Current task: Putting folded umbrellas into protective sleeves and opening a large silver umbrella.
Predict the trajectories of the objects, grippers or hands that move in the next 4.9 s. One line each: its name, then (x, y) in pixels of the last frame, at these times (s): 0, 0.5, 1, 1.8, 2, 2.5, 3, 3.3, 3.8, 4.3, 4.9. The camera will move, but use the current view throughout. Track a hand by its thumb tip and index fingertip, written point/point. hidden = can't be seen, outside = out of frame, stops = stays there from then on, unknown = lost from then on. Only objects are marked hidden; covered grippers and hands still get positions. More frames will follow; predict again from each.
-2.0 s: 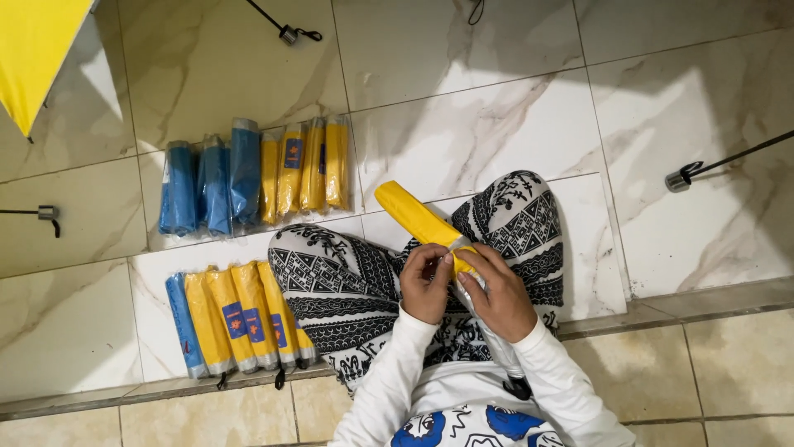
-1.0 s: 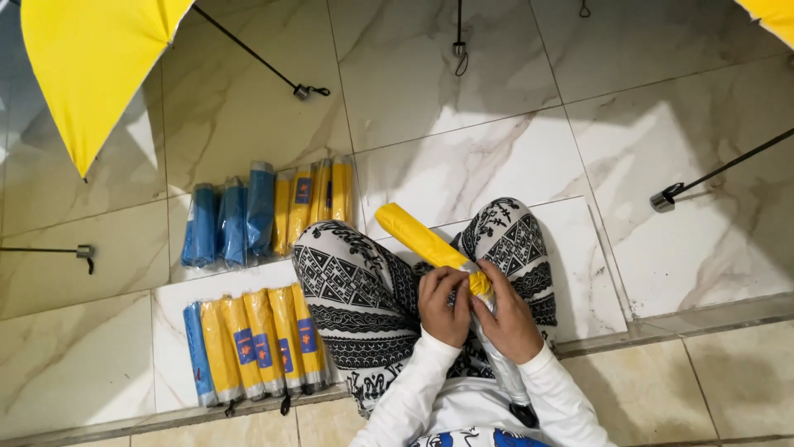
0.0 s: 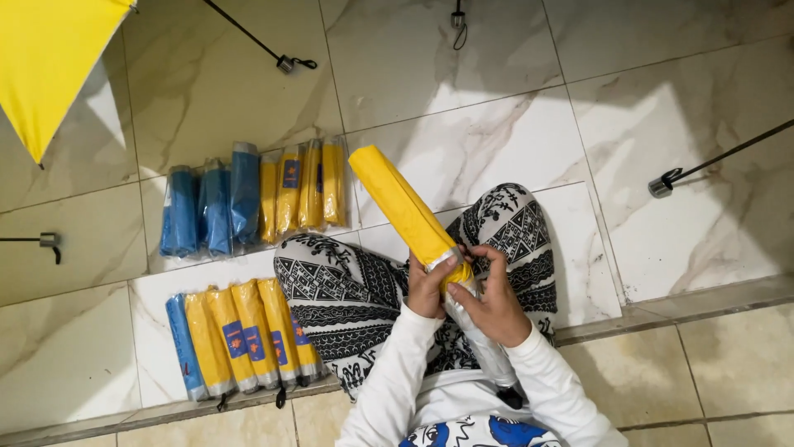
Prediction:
folded silver and yellow umbrella: (479, 329) (471, 312) (467, 310) (464, 317) (462, 310) (459, 309) (460, 301) (456, 301) (456, 297) (458, 294) (464, 293)
left hand: (460, 257)/(439, 237) (452, 252)/(429, 234) (438, 247)/(426, 222) (452, 258)/(441, 242) (447, 255)/(439, 241) (445, 256)/(437, 243) (450, 254)/(435, 241) (449, 256)/(439, 243) (453, 259)/(438, 243) (457, 260)/(438, 245) (461, 260)/(440, 245)
right hand: (450, 287)/(474, 252) (451, 323)/(469, 275) (457, 314)/(461, 277) (468, 312)/(456, 287) (456, 328)/(463, 282) (454, 329)/(463, 282) (454, 323)/(463, 277) (453, 325)/(456, 282) (455, 321)/(461, 280) (450, 327)/(465, 277) (459, 315)/(473, 284)

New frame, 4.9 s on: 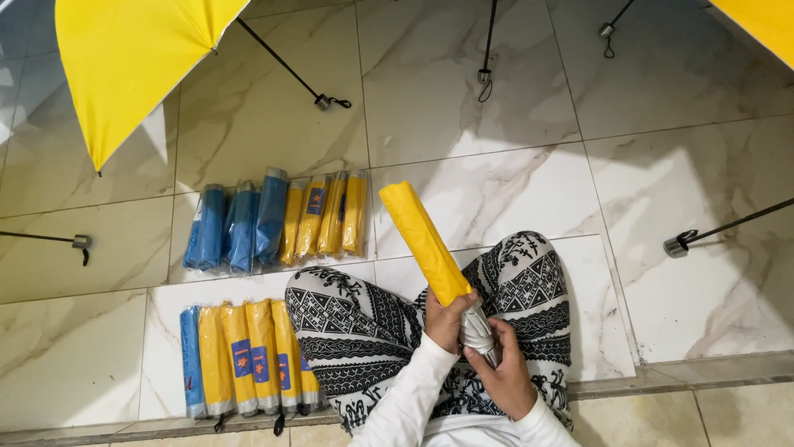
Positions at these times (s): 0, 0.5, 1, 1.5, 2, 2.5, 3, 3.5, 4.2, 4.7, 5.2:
folded silver and yellow umbrella: (475, 329) (477, 330) (485, 330) (478, 341) (478, 344) (468, 346) (466, 345) hidden hidden hidden hidden
yellow fabric umbrella sleeve: (424, 243) (426, 251) (446, 256) (435, 266) (439, 272) (435, 279) (436, 280) (461, 297) (462, 272) (450, 259) (447, 263)
clear plastic sleeve: hidden hidden hidden hidden hidden hidden hidden hidden hidden (384, 195) (390, 177)
left hand: (474, 296)/(454, 279) (479, 299)/(456, 281) (491, 316)/(473, 292) (455, 278)/(453, 269) (473, 296)/(463, 287) (462, 298)/(456, 291) (464, 304)/(454, 292) (474, 324)/(446, 284) (451, 288)/(438, 268) (403, 211)/(372, 199) (399, 204)/(373, 186)
right hand: (469, 351)/(485, 321) (471, 349)/(485, 326) (485, 337)/(489, 314) (473, 347)/(491, 330) (478, 342)/(487, 327) (465, 358)/(478, 324) (479, 331)/(481, 300) (460, 300)/(473, 273) (448, 266)/(454, 258) (440, 260)/(440, 254) (435, 258)/(439, 259)

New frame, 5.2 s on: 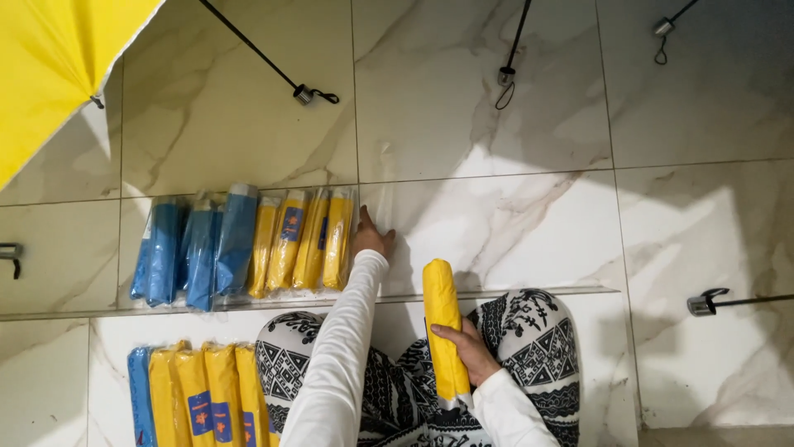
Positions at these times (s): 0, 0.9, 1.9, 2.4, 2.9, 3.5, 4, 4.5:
yellow fabric umbrella sleeve: (445, 329) (452, 368) (462, 378) (458, 375) (455, 372) (446, 395) (450, 402) (472, 437)
clear plastic sleeve: (383, 199) (407, 324) (391, 341) (388, 342) (389, 357) (407, 349) (392, 339) (362, 321)
left hand: (392, 232)/(363, 207) (415, 328)/(397, 305) (410, 375)/(386, 341) (407, 380)/(385, 347) (412, 392)/(391, 359) (348, 367)/(374, 338) (360, 328)/(389, 314) (349, 312)/(351, 296)
right hand: (433, 329)/(436, 316) (441, 385)/(451, 339) (423, 400)/(467, 349) (424, 391)/(461, 347) (426, 387)/(457, 345) (416, 413)/(438, 368) (424, 437)/(447, 368) outside/(491, 421)

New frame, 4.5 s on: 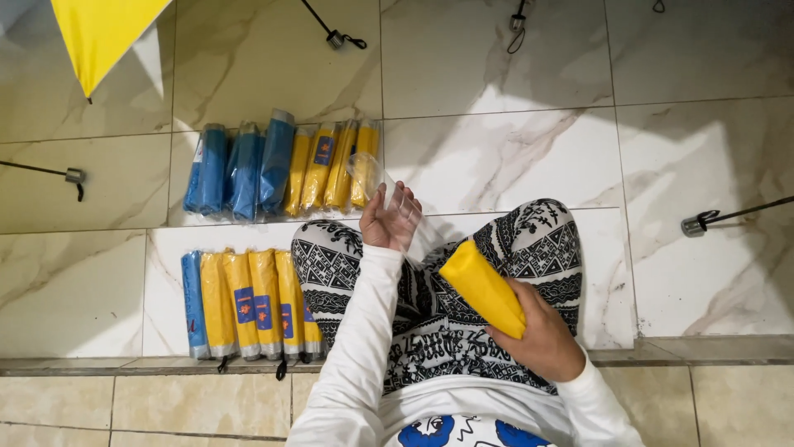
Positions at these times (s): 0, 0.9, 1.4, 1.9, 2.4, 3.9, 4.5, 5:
yellow fabric umbrella sleeve: (486, 292) (470, 290) (462, 287) (461, 287) (460, 288) (453, 280) (448, 285) (453, 290)
clear plastic sleeve: (392, 205) (405, 174) (415, 162) (397, 175) (392, 176) (391, 184) (388, 188) (395, 181)
left hand: (381, 194)/(382, 187) (436, 243)/(431, 206) (442, 260)/(419, 213) (460, 276)/(410, 218) (443, 257)/(438, 228) (450, 244)/(434, 238) (437, 255)/(437, 241) (442, 258)/(447, 238)
right hand: (485, 332)/(502, 279) (483, 323)/(490, 277) (461, 318)/(471, 274) (457, 315)/(467, 271) (448, 315)/(456, 271) (466, 329)/(470, 276) (462, 342)/(462, 287) (473, 296)/(478, 279)

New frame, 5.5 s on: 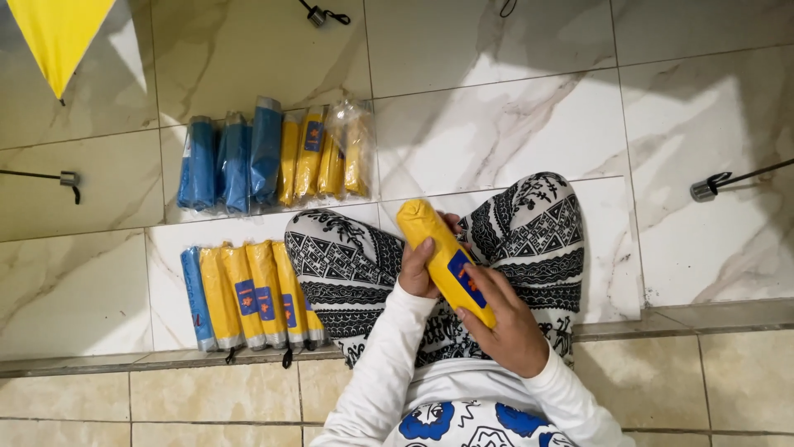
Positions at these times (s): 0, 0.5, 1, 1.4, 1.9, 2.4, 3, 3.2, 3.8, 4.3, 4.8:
yellow fabric umbrella sleeve: (448, 263) (439, 264) (442, 253) (441, 255) (441, 253) (436, 253) (431, 241) (429, 231) (432, 213) (414, 216) (353, 292)
clear plastic sleeve: (378, 161) (365, 161) (380, 168) (379, 163) (387, 174) (391, 186) (411, 204) (418, 207) (429, 208) (414, 214) (353, 292)
left hand: (432, 241)/(445, 219) (418, 239)/(428, 210) (446, 224)/(436, 219) (437, 233)/(442, 223) (444, 237)/(455, 233) (431, 229)/(446, 230) (441, 236)/(454, 236) (446, 240)/(460, 237) (461, 251)/(455, 244) (450, 274)/(444, 256) (360, 377)/(371, 339)
right hand: (460, 312)/(467, 264) (453, 311)/(461, 266) (459, 295)/(458, 257) (453, 303)/(463, 261) (449, 310)/(453, 262) (450, 329)/(454, 283) (446, 315)/(452, 275) (446, 298)/(452, 267) (436, 273)/(453, 247) (435, 282)/(440, 251) (347, 232)/(348, 215)

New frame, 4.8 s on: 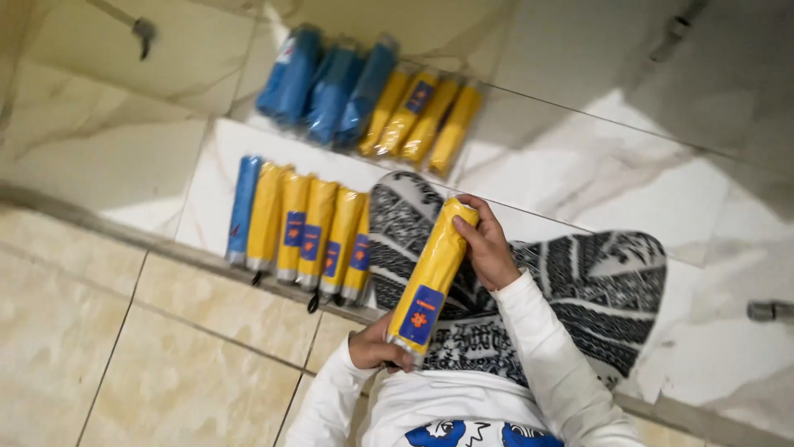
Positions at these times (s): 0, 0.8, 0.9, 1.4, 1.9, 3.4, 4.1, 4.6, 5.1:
yellow fabric umbrella sleeve: (433, 279) (289, 225) (287, 222) (281, 219) (282, 221) hidden hidden hidden hidden
clear plastic sleeve: (433, 279) (289, 225) (287, 222) (281, 219) (282, 221) hidden hidden hidden hidden
open yellow umbrella with silver lining: (782, 312) hidden hidden hidden hidden outside outside outside outside
left hand: (409, 364)/(426, 330) (295, 274)/(264, 271) (296, 271)/(268, 268) (294, 264)/(261, 258) (293, 266)/(264, 257) outside outside unknown
right hand: (456, 220)/(459, 201) (298, 196)/(302, 169) (291, 193)/(294, 167) (285, 186)/(289, 167) (293, 195)/(295, 167) outside outside outside outside

